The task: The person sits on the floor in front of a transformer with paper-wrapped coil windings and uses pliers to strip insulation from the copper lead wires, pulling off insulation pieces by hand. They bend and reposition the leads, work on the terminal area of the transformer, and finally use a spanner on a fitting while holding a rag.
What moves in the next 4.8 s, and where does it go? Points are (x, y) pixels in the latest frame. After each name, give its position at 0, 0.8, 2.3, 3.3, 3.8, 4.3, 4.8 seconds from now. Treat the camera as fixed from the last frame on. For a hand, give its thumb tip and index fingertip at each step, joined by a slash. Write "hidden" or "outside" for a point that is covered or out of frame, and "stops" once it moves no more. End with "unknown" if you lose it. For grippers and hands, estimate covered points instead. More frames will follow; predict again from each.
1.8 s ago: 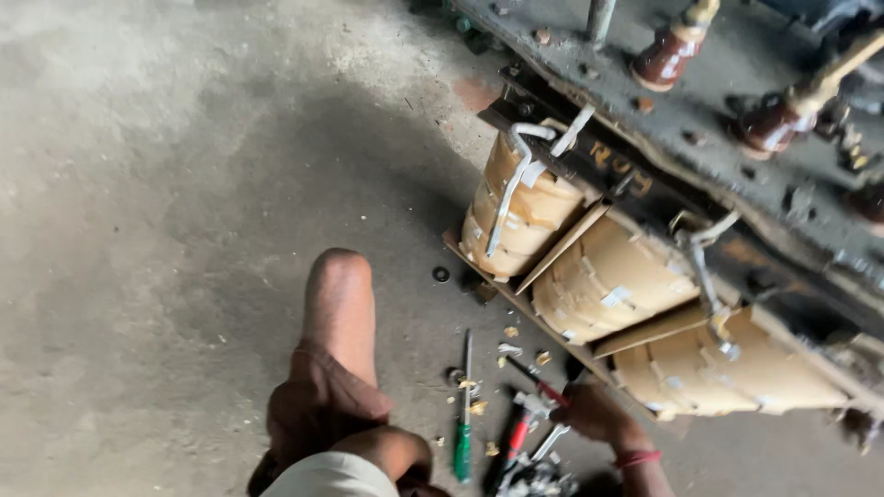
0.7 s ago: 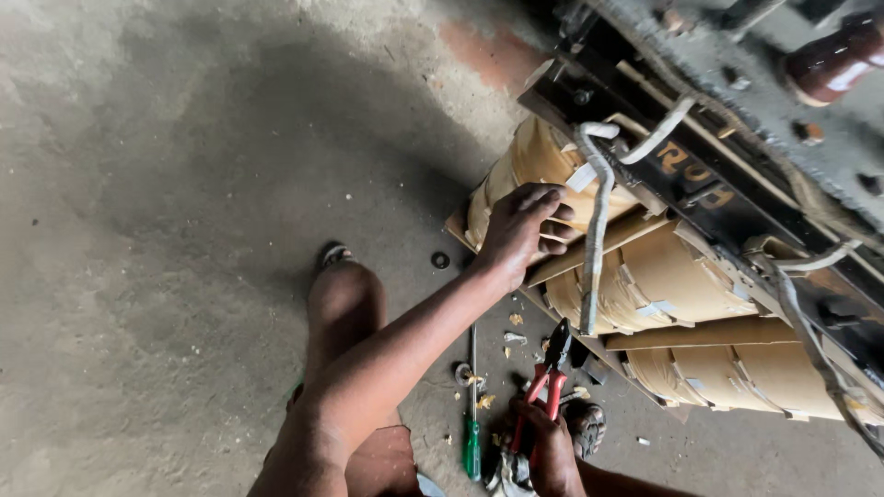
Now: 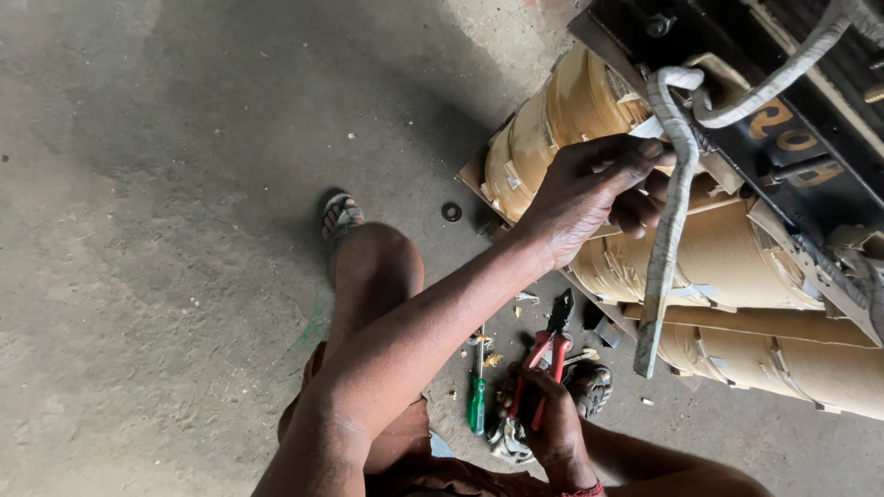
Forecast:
red-handled pliers: (547, 351) (562, 375) (529, 351) (557, 388) (501, 361) (453, 374) (453, 374)
white-wrapped lead wire: (680, 186) (650, 198) (579, 29) (576, 51) (537, 174) (547, 168) (582, 171)
left hand: (647, 153)/(670, 164) (652, 77)/(674, 91) (577, 53)/(547, 46) (607, 16)/(558, 59) (579, 108)/(585, 137) (530, 181)/(543, 221) (566, 223)/(575, 231)
right hand: (529, 368)/(513, 369) (525, 374)/(513, 373) (490, 353)/(493, 341) (512, 387)/(496, 386) (482, 363)/(477, 380) (518, 283)/(510, 279) (593, 101)/(586, 123)

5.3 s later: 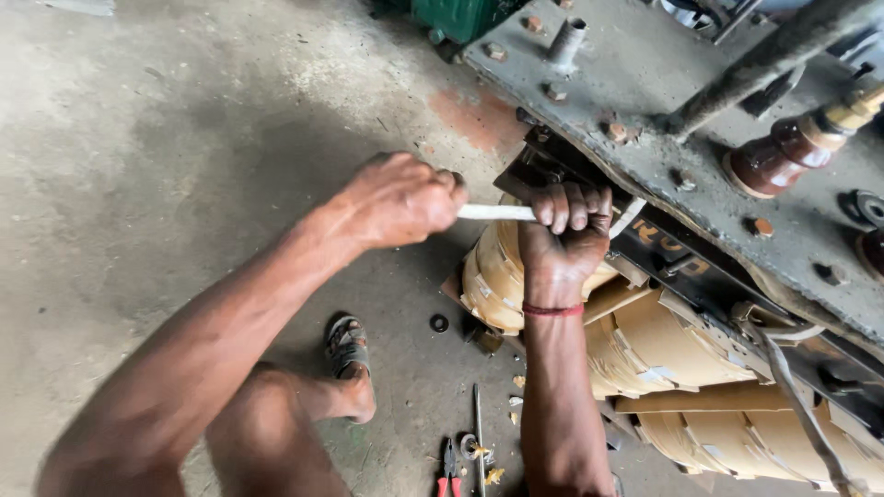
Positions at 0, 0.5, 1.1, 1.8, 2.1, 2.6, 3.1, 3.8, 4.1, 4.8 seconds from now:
red-handled pliers: (449, 479) (449, 479) (449, 479) (449, 479) (449, 479) (449, 479) (449, 479) (543, 449) (588, 435) (535, 431)
white-wrapped lead wire: (495, 213) (525, 305) (551, 283) (575, 159) (584, 134) (566, 156) (567, 242) (568, 347) (560, 348) (586, 269)
left hand: (452, 197)/(452, 203) (483, 367)/(473, 369) (562, 316)/(562, 335) (549, 195)/(535, 193) (572, 86)/(557, 99) (550, 130)/(550, 108) unknown
right hand: (615, 188)/(598, 218) (555, 235)/(532, 247) (568, 211)/(536, 225) (555, 198)/(567, 203) (545, 325)/(545, 317) (541, 424)/(542, 416) outside (496, 446)/(495, 431) (555, 459)/(539, 437) (499, 457)/(496, 442)

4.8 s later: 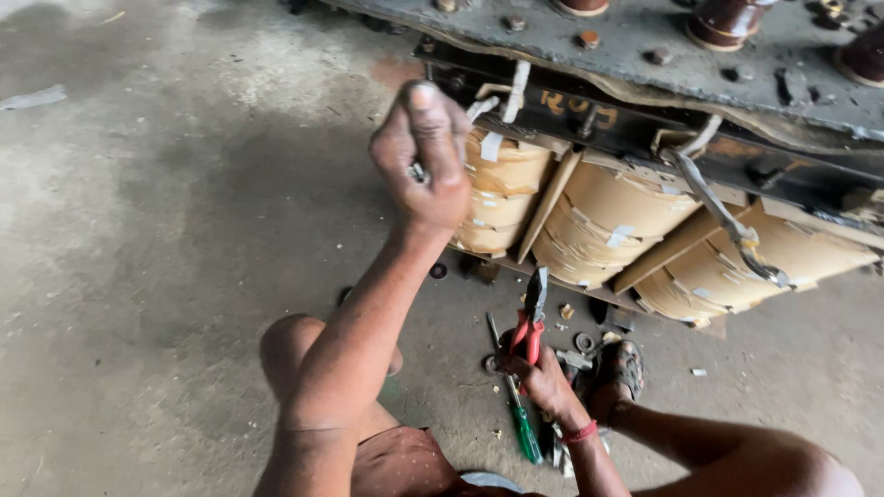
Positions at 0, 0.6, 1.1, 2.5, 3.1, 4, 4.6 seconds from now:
red-handled pliers: (529, 326) (440, 288) (524, 267) (549, 225) (514, 277) (451, 300) (455, 297)
white-wrapped lead wire: (449, 131) (466, 158) (482, 171) (494, 166) (469, 176) stops
left hand: (491, 115)/(508, 147) (419, 193)/(438, 163) (525, 272)/(534, 207) (574, 200)/(602, 190) (503, 293)/(507, 238) (439, 265)/(442, 238) (487, 290)/(462, 259)
right hand: (506, 359)/(501, 349) (436, 364)/(404, 287) (542, 307)/(590, 237) (605, 225)/(638, 172) (507, 327)/(579, 262) (440, 367)/(405, 316) (445, 346)/(434, 309)

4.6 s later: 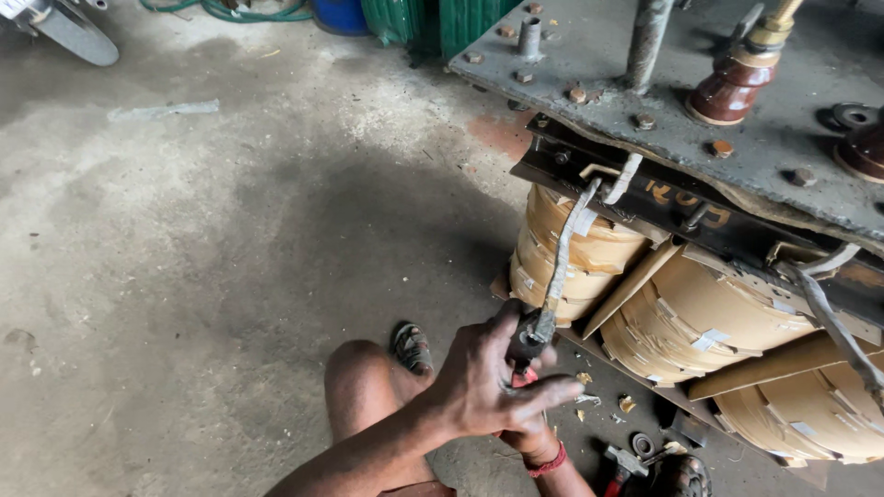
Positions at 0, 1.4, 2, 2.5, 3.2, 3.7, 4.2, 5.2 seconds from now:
red-handled pliers: (525, 367) (543, 380) (554, 372) (565, 423) (554, 363) (552, 367) (565, 353) (563, 322)
white-wrapped lead wire: (562, 255) (575, 256) (568, 256) (571, 259) (571, 259) (571, 259) (573, 244) (571, 227)
left hand: (567, 373)/(544, 333) (587, 403)/(583, 409) (623, 375)/(608, 378) (546, 419)/(569, 401) (548, 322)/(562, 327) (549, 374)/(568, 394) (621, 350)/(582, 369) (610, 316)/(587, 352)
right hand: (497, 411)/(492, 368) (514, 429)/(500, 393) (525, 400)/(525, 362) (517, 449)/(513, 406) (501, 399)/(514, 364) (510, 401)/(510, 371) (528, 428)/(522, 369) (515, 402)/(550, 347)

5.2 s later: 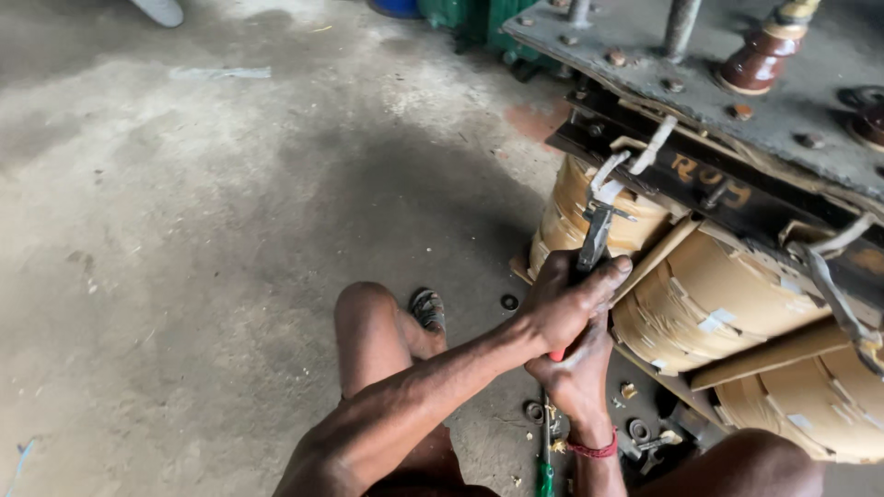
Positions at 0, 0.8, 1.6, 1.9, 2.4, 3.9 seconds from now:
red-handled pliers: (580, 276) (566, 292) (603, 340) (598, 293) (557, 278) (709, 385)
white-wrapped lead wire: (599, 185) (589, 200) (601, 193) (605, 188) (598, 186) (650, 235)
left hand: (625, 269)/(599, 302) (614, 289)/(600, 289) (596, 314)/(610, 299) (613, 243)/(590, 267) (594, 229)/(566, 254) (731, 383)/(695, 357)
right hand: (527, 346)/(565, 302) (558, 332)/(520, 300) (584, 404)/(544, 340) (574, 372)/(523, 301) (532, 351)/(496, 274) (613, 413)/(630, 370)

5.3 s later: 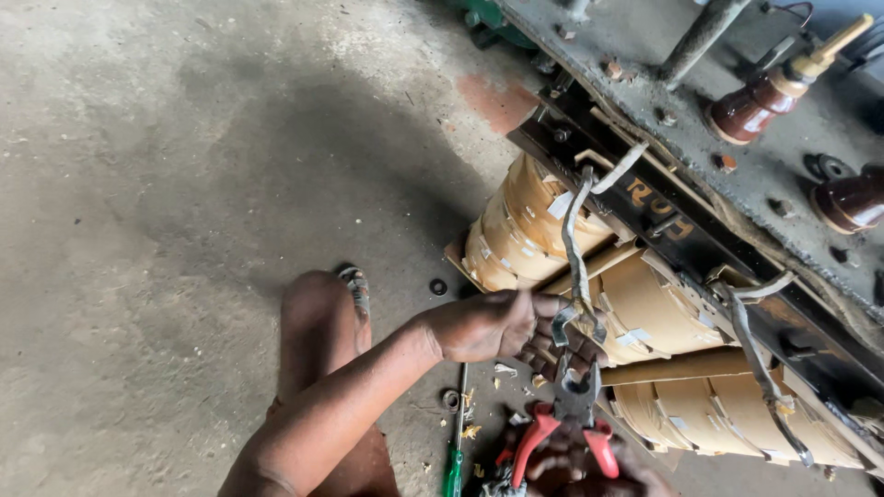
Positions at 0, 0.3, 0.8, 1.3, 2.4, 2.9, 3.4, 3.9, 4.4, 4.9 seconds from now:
red-handled pliers: (570, 420) (586, 419) (548, 418) (556, 427) (542, 439) (458, 438) (449, 413) stops
white-wrapped lead wire: (575, 260) (569, 285) (552, 306) (558, 300) (550, 277) (538, 273) (538, 273) (561, 272) (589, 229) (583, 266)
left hand: (537, 310)/(592, 318) (580, 335)/(595, 335) (542, 368)/(542, 369) (547, 364)/(543, 376) (591, 413)/(568, 384) unknown
right hand: (570, 463)/(559, 420) outside/(578, 470) outside outside (528, 496)/(526, 471) (439, 458)/(443, 466) (440, 425)/(457, 424) (570, 309)/(541, 304) (554, 204)/(548, 222) (540, 303)/(548, 291)

